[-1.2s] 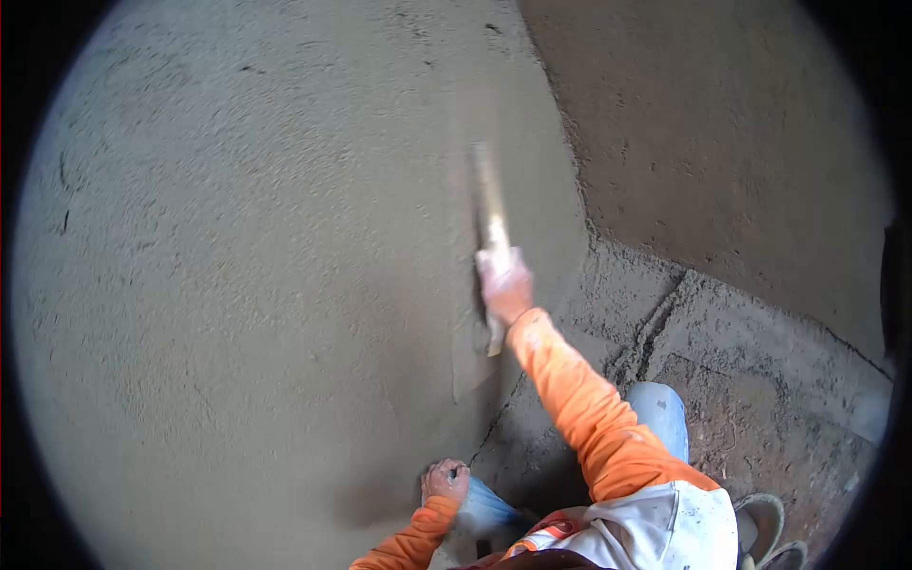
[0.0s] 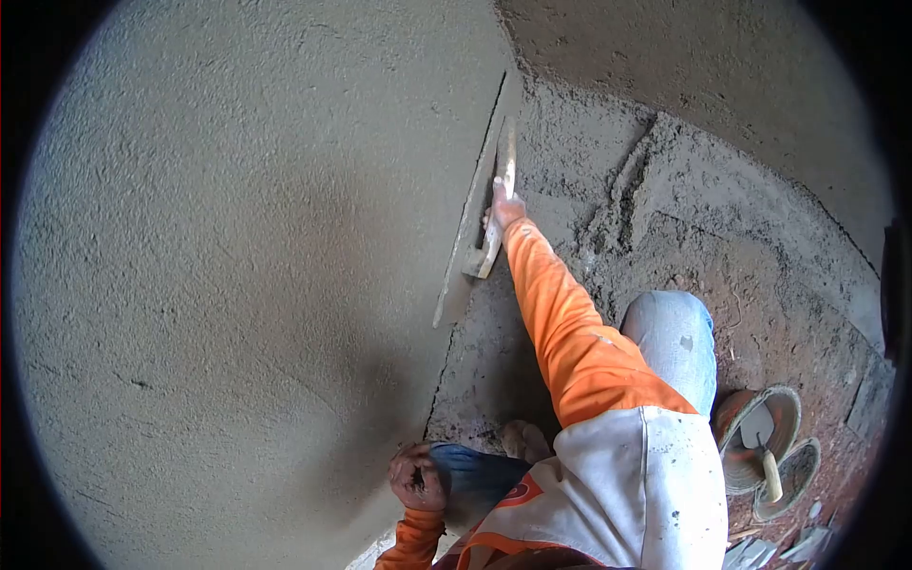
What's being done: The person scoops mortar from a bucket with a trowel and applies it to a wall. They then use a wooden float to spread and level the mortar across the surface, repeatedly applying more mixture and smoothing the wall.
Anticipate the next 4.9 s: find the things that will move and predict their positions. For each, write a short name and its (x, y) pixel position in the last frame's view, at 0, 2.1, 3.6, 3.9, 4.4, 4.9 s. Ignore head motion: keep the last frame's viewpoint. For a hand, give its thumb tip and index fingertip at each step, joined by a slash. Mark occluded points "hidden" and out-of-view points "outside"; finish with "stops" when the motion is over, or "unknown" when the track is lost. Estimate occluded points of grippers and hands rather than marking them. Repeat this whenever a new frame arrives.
long wooden plastering float: (482, 204) hidden (579, 201) (577, 238) (502, 187) (477, 173)

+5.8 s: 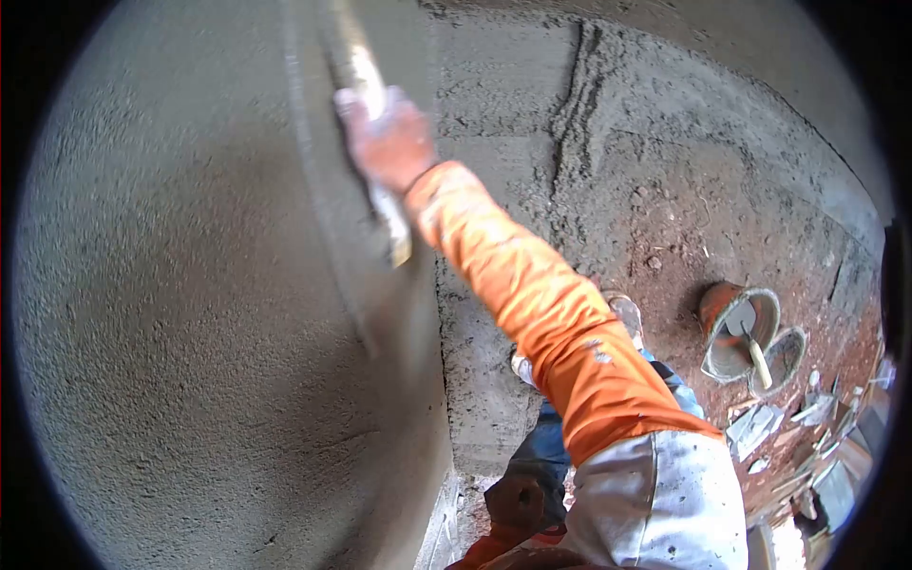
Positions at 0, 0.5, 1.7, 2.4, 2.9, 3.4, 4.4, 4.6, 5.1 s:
long wooden plastering float: (349, 142) (386, 193) (76, 128) outside outside outside (344, 16) (288, 141) (499, 272)
left hand: (538, 487)/(536, 484) (541, 501)/(537, 498) (540, 491)/(531, 489) (483, 311)/(477, 322) (486, 280)/(478, 293) unknown
right hand: (348, 102)/(383, 110) (387, 155)/(408, 169) (123, 138)/(181, 58) outside outside unknown

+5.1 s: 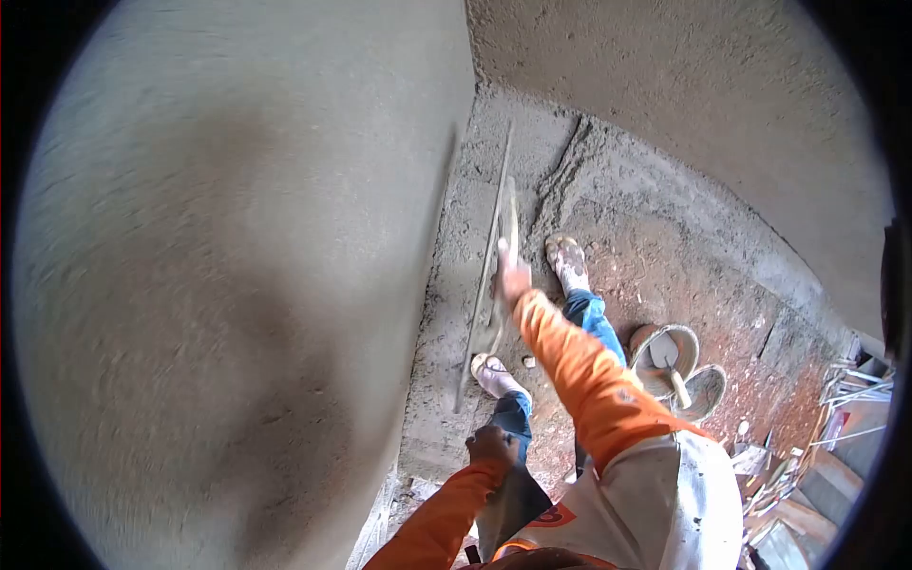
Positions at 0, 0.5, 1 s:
long wooden plastering float: (494, 264) (458, 178) (493, 176)
left hand: (508, 437)/(499, 436) (525, 416)/(516, 414) (516, 408)/(509, 409)
right hand: (499, 247)/(498, 266) (466, 159)/(473, 181) (500, 169)/(502, 187)

